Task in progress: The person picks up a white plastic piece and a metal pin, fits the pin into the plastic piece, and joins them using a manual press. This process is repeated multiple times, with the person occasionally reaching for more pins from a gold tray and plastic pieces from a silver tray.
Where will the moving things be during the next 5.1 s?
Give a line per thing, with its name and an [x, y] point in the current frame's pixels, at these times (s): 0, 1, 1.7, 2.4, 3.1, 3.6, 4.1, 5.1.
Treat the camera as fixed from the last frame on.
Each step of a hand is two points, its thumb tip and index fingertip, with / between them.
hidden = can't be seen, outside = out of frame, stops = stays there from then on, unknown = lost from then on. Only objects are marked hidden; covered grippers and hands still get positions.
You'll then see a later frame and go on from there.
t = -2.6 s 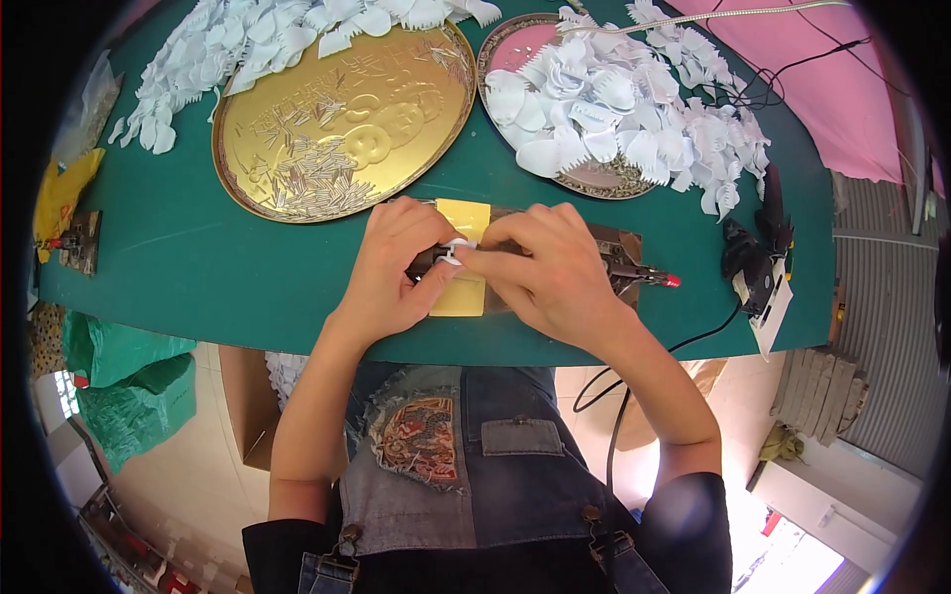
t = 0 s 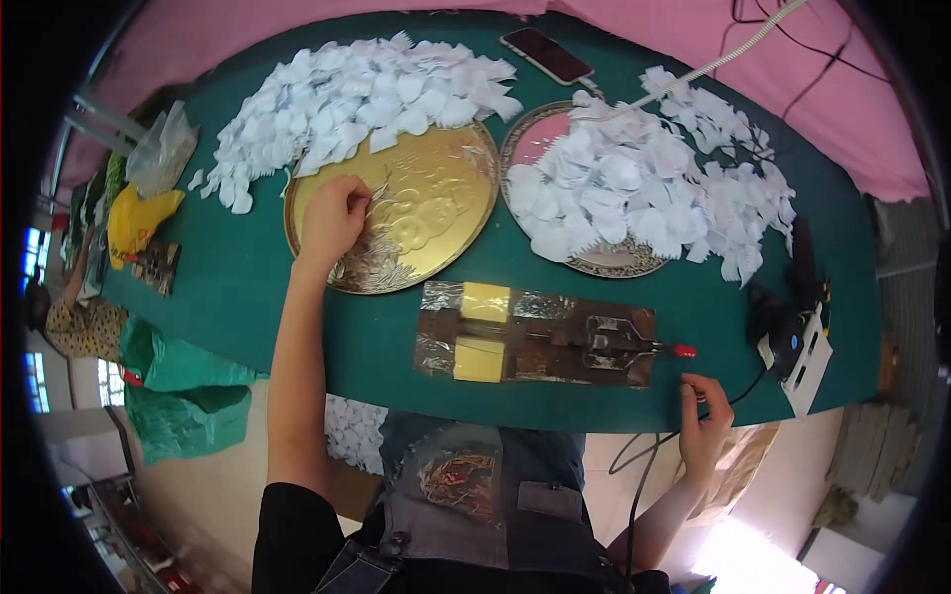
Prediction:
white toothed plastic clip half: hidden [371, 176] [451, 323] [497, 368] [489, 336] stops
white toothed plastic clip half: hidden hidden [708, 265] [644, 303] [557, 298] [481, 315] [481, 318] [491, 320]
left hand: [363, 201]/[364, 195] [373, 186]/[377, 177] [447, 326]/[450, 292] [484, 359]/[487, 358] [475, 342]/[481, 335] [473, 337]/[464, 301] [479, 340]/[473, 309] [482, 340]/[472, 315]
right hand: [689, 388]/[687, 378] [706, 299]/[704, 290] [703, 265]/[716, 260] [643, 279]/[645, 253] [550, 287]/[549, 255] [488, 325]/[479, 293] [487, 319]/[494, 312] [406, 199]/[414, 191]

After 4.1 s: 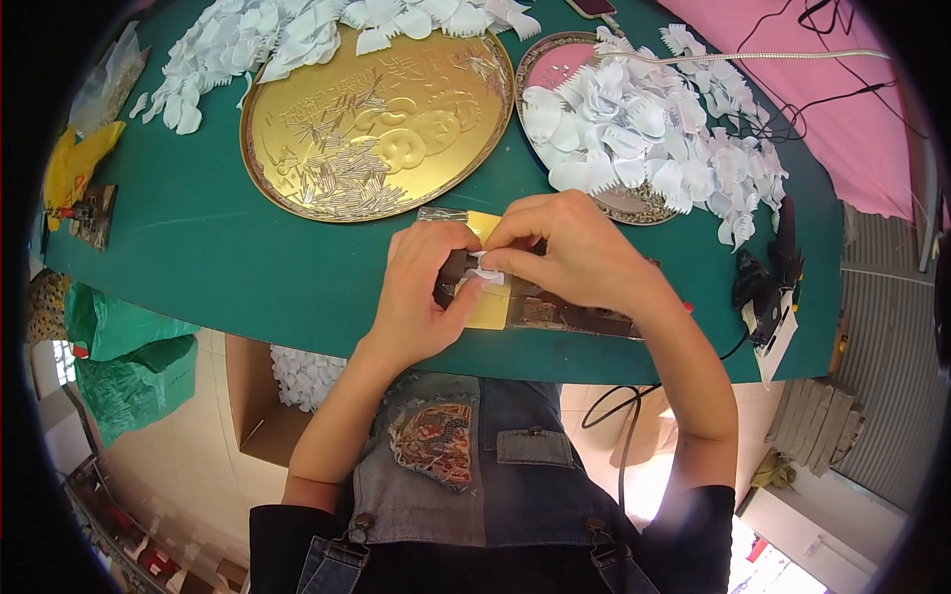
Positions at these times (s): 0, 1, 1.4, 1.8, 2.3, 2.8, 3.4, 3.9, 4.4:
thin metal pin: hidden [380, 111] [434, 139] [508, 269] [506, 267] [504, 272] [505, 271] hidden hidden
small metal spring: hidden hidden hidden hidden hidden hidden [641, 192] [494, 257] [486, 265]
left hand: [475, 282]/[473, 246] [478, 282]/[471, 253] [478, 285]/[471, 256] [473, 284]/[473, 253] [473, 281]/[480, 252] [472, 286]/[485, 266] [475, 284]/[486, 265] [477, 287]/[479, 261] [475, 288]/[474, 262]
right hand: [493, 259]/[498, 250] [387, 111]/[396, 103] [443, 142]/[452, 142] [522, 278]/[531, 271] [522, 276]/[531, 268] [648, 207]/[654, 203] [646, 199]/[646, 197] [512, 262]/[502, 252] [502, 271]/[502, 258]

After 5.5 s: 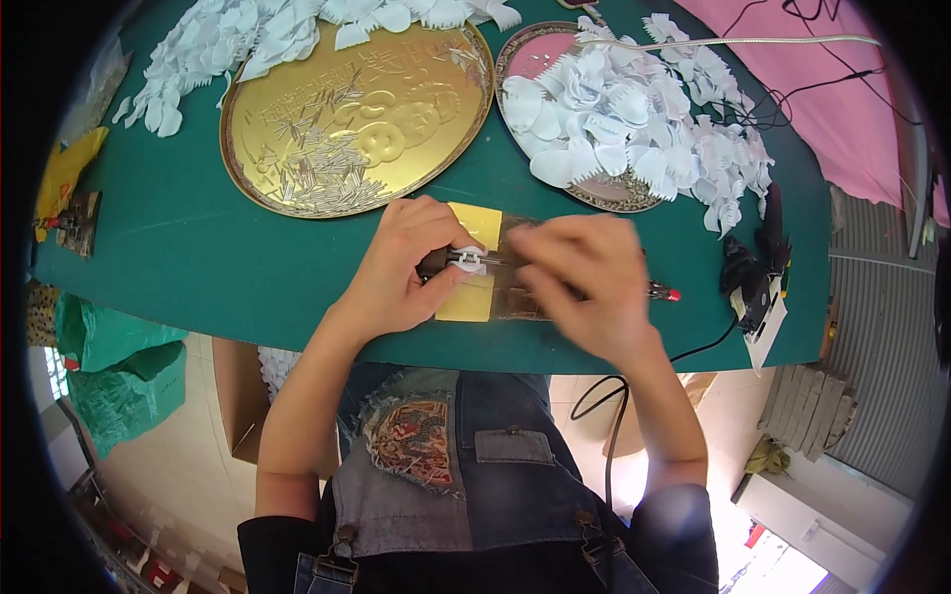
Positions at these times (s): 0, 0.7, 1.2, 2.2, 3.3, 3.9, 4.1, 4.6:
white toothed plastic clip half: hidden hidden hidden [343, 28] [465, 279] [464, 269] [458, 274] [475, 268]
white toothed plastic clip half: hidden hidden hidden [714, 219] [691, 180] [487, 222] [461, 247] [477, 252]
left hand: [465, 274]/[468, 252] [461, 274]/[463, 259] [462, 297]/[437, 264] [333, 43]/[339, 27] [459, 284]/[465, 273] [454, 274]/[451, 232] [459, 272]/[450, 226] [463, 276]/[465, 247]
right hand: [531, 271]/[519, 246] [678, 239]/[655, 228] [707, 287]/[706, 275] [704, 224]/[707, 212] [693, 184]/[699, 182] [482, 237]/[493, 226] [462, 260]/[474, 252] [465, 123]/[470, 114]

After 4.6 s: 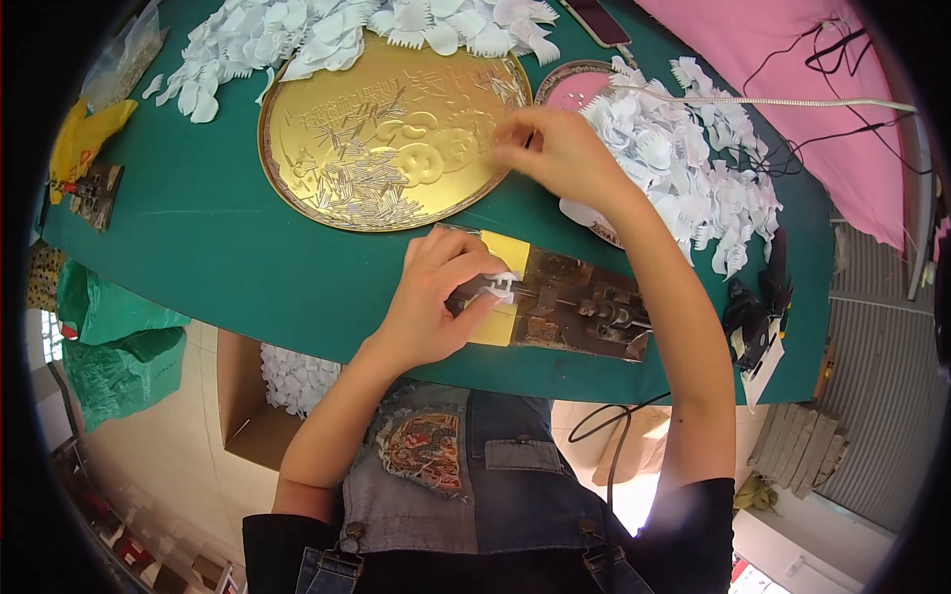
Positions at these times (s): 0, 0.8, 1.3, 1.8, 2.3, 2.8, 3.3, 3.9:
thin metal pin: hidden [486, 90] [516, 275] [514, 289] [517, 293] hidden hidden hidden
right hand: [501, 153]/[506, 144] [489, 91]/[495, 91] [521, 256]/[523, 253] [527, 294]/[533, 288] [622, 236]/[626, 232] [608, 230]/[607, 223] [616, 224]/[619, 215] [596, 241]/[596, 233]

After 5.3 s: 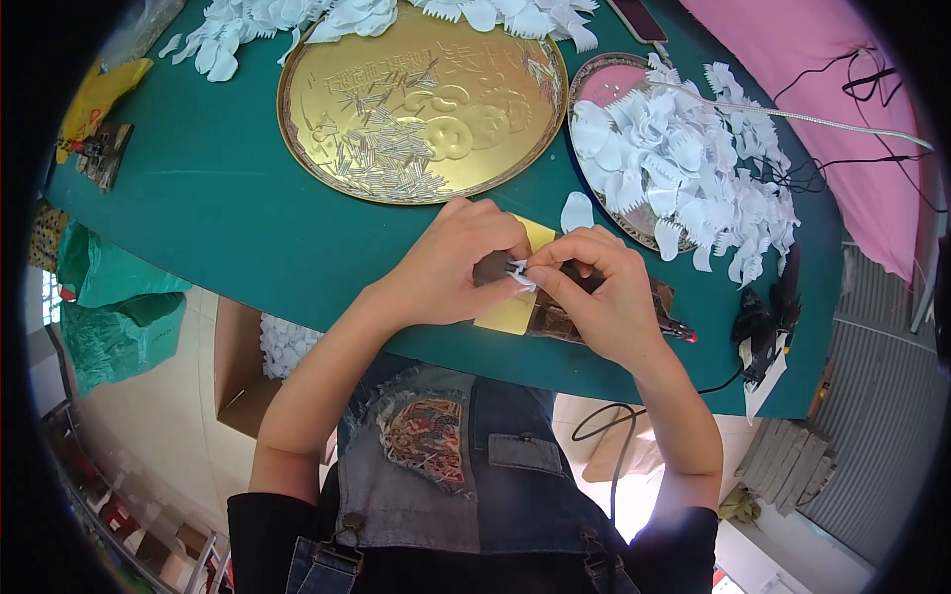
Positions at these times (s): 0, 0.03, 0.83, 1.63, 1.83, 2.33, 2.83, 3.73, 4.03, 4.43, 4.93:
red-handled press lever: [689, 336] [689, 336] [689, 336] [689, 336] [689, 336] [689, 336] [689, 336] [689, 335] [689, 335] [739, 354] [698, 338]
left hand: [516, 289]/[512, 266] [516, 289]/[513, 267] [513, 282]/[515, 267] [498, 283]/[512, 263] [496, 282]/[511, 265] [509, 286]/[514, 264] [500, 284]/[517, 260] [512, 286]/[518, 263] [510, 282]/[517, 266] [508, 287]/[519, 271] [518, 288]/[519, 269]
right hand: [532, 277]/[534, 270] [532, 276]/[534, 270] [548, 297]/[534, 276] [544, 299]/[532, 282] [542, 300]/[530, 282] [540, 296]/[528, 281] [538, 291]/[529, 275] [608, 277]/[609, 265] [690, 310]/[682, 321] [766, 362]/[754, 304] [720, 334]/[723, 324]

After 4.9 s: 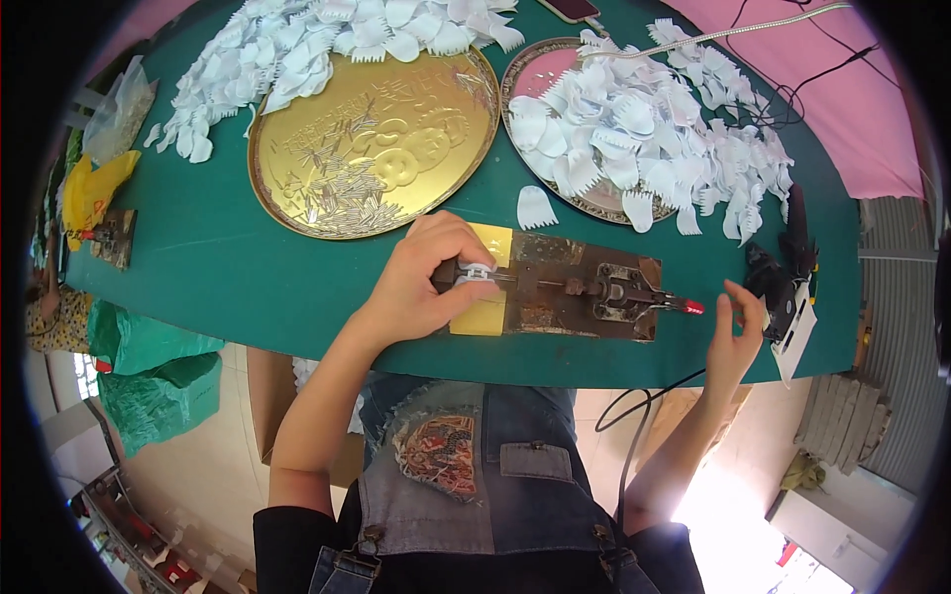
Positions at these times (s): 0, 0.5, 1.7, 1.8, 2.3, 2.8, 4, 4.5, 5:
white toothed plastic clip half: [475, 279] [316, 396] hidden hidden hidden hidden hidden hidden hidden
white toothed plastic clip half: [477, 267] [311, 388] hidden hidden hidden hidden hidden hidden hidden
white toothed plastic clip half: hidden hidden [455, 244] [462, 266] [455, 268] [482, 295] [478, 281] stops
white toothed plastic clip half: [535, 208] [535, 208] [519, 218] [511, 232] [507, 237] [505, 237] [482, 241] [477, 257] [486, 269]
left hand: [487, 290]/[482, 272] [305, 414]/[293, 361] [437, 256]/[434, 252] [452, 290]/[449, 284] [450, 280]/[482, 246] [469, 305]/[475, 305] [466, 287]/[459, 242] [467, 289]/[460, 248] [471, 293]/[472, 264]
right hand: [725, 296]/[727, 284] [704, 281]/[708, 267] [521, 211]/[517, 189] [514, 227]/[505, 211] [509, 234]/[494, 215] [509, 232]/[496, 221] [477, 249]/[473, 229] [484, 264]/[488, 247] [490, 202]/[489, 185]

